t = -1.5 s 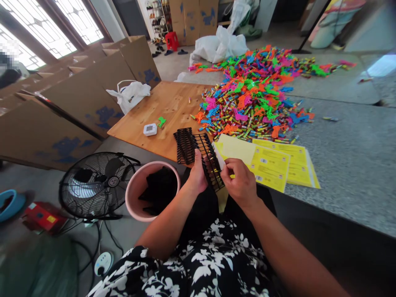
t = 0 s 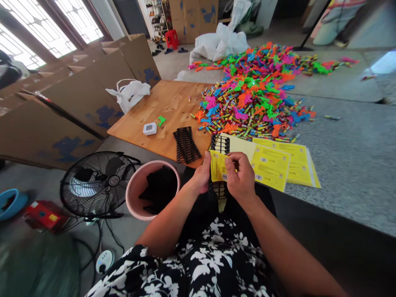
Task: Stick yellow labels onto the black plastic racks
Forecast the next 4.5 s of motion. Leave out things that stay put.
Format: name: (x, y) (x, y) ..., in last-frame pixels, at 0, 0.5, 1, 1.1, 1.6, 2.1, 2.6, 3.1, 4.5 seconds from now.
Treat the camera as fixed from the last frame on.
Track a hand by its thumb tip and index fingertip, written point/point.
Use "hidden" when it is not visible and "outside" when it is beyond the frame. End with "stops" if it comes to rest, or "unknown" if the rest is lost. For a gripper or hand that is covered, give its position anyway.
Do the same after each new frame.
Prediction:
black plastic rack: (219, 167) (216, 168) (201, 164) (204, 165) (209, 166) (211, 167) (213, 169) stops
yellow label: (218, 166) (220, 165) (234, 160) (232, 161) (214, 164) (225, 162) (219, 165) stops
left hand: (207, 152)/(226, 158) (217, 182)/(222, 163) (195, 172)/(208, 161) (195, 174)/(208, 163) (202, 167)/(216, 170) (211, 175)/(216, 168) (205, 167)/(218, 171) (208, 174)/(218, 170) (208, 170)/(219, 169)
right hand: (227, 161)/(227, 162) (228, 158)/(228, 158) (239, 154)/(241, 156) (233, 152)/(237, 154) (218, 159)/(224, 159) (227, 156)/(231, 157) (222, 161)/(228, 161) (221, 161)/(226, 161) (212, 163)/(225, 160)

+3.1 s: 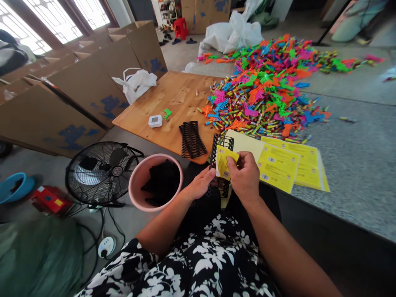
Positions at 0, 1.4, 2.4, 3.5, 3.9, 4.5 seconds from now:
black plastic rack: (221, 166) (221, 167) (228, 170) hidden hidden hidden
yellow label: (226, 162) (223, 160) (227, 171) hidden hidden hidden
pale yellow label backing sheet: (245, 148) (245, 148) (245, 148) (245, 148) (245, 148) (259, 157)
left hand: (215, 170)/(224, 166) (214, 166)/(225, 166) (217, 168)/(232, 175) (196, 150)/(195, 147) (228, 165)/(219, 150) (226, 153)/(209, 135)
right hand: (229, 158)/(234, 158) (219, 159)/(232, 157) (244, 159)/(238, 164) unknown

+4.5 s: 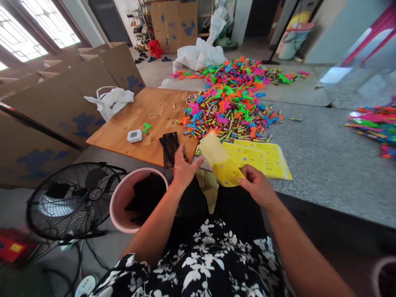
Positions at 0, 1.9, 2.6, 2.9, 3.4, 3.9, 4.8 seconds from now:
black plastic rack: (170, 149) (170, 149) (157, 143) (157, 150) (194, 169) (199, 179) (201, 180)
yellow label: hidden (290, 152) (226, 165) (221, 159) (217, 151) (210, 155) (205, 167)
pale yellow label backing sheet: (221, 160) (225, 155) (213, 158) stops
left hand: (204, 159)/(187, 145) (210, 156)/(207, 146) (165, 148)/(159, 144) (166, 156)/(168, 150) (186, 156)/(201, 160) (191, 158)/(213, 171) (194, 159)/(214, 169)
right hand: (237, 180)/(243, 180) (298, 152)/(302, 161) (237, 156)/(237, 160) (231, 150)/(234, 155) (230, 147)/(231, 149) (216, 157)/(215, 154) (203, 181)/(201, 179)

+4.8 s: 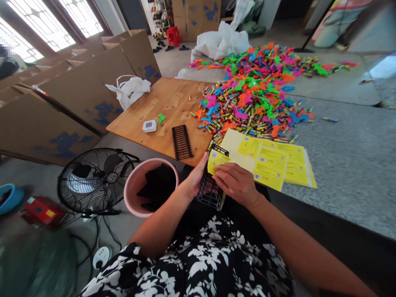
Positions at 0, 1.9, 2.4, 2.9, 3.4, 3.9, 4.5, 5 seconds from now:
yellow label: (249, 147) (249, 147) (252, 152) hidden hidden hidden (318, 164) (272, 174)
pale yellow label backing sheet: (239, 153) (239, 153) (242, 157) (230, 165) (233, 173) (234, 177) (216, 190) (219, 188)
left hand: (207, 154)/(227, 166) (229, 158)/(218, 143) (227, 156)/(228, 152) (234, 169)/(233, 162) (233, 173)/(234, 162) (232, 170)/(232, 158) (205, 183)/(209, 184) (225, 188)/(223, 184)
right hand: (216, 178)/(214, 176) (385, 230)/(368, 225) (249, 164)/(254, 158) (237, 168)/(241, 162) (242, 170)/(242, 165) (247, 168)/(240, 169) (329, 167)/(329, 183) (282, 166)/(282, 175)

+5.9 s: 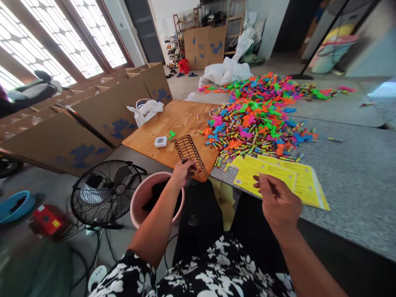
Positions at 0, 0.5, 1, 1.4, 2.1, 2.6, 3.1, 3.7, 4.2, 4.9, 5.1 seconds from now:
black plastic rack: (191, 157) (209, 168) (213, 169) (211, 167) (210, 163) (209, 163) (236, 191) outside hidden hidden hidden
yellow label: (255, 174) (224, 157) (219, 158) (216, 161) (214, 162) (210, 165) (234, 197) outside hidden hidden hidden
left hand: (196, 162)/(195, 161) (201, 162)/(214, 159) (203, 162)/(219, 159) (202, 163)/(216, 159) (200, 162)/(214, 164) (196, 159)/(217, 158) (238, 207)/(244, 199) (249, 202)/(248, 198) (223, 181)/(216, 167) (226, 188)/(225, 175) (245, 190)/(240, 175)
right hand: (261, 180)/(259, 176) (234, 174)/(233, 168) (225, 174)/(223, 169) (220, 178)/(217, 172) (211, 180)/(208, 175) (206, 198)/(209, 176) (244, 177)/(237, 188) outside unknown

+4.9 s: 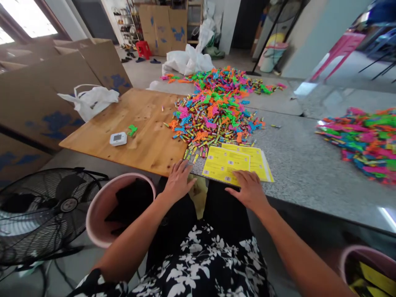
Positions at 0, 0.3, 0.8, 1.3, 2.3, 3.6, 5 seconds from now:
sheet of yellow labels: (226, 166) (228, 166) (242, 163) (247, 167) (228, 174) (215, 178) (214, 180)
stack of yellow label sheets: (254, 163) (254, 163) (248, 159) (247, 164) (270, 167) stops
left hand: (195, 180)/(194, 168) (212, 179)/(207, 166) (238, 172)/(226, 164) (233, 178)/(229, 170) (212, 165)/(219, 165) (217, 175)/(218, 170) (212, 177)/(215, 174)
right hand: (230, 185)/(232, 174) (236, 186)/(235, 182) (260, 162)/(268, 170) (256, 159)/(260, 166) (233, 194)/(247, 172) (226, 188)/(228, 175) (226, 181)/(223, 176)

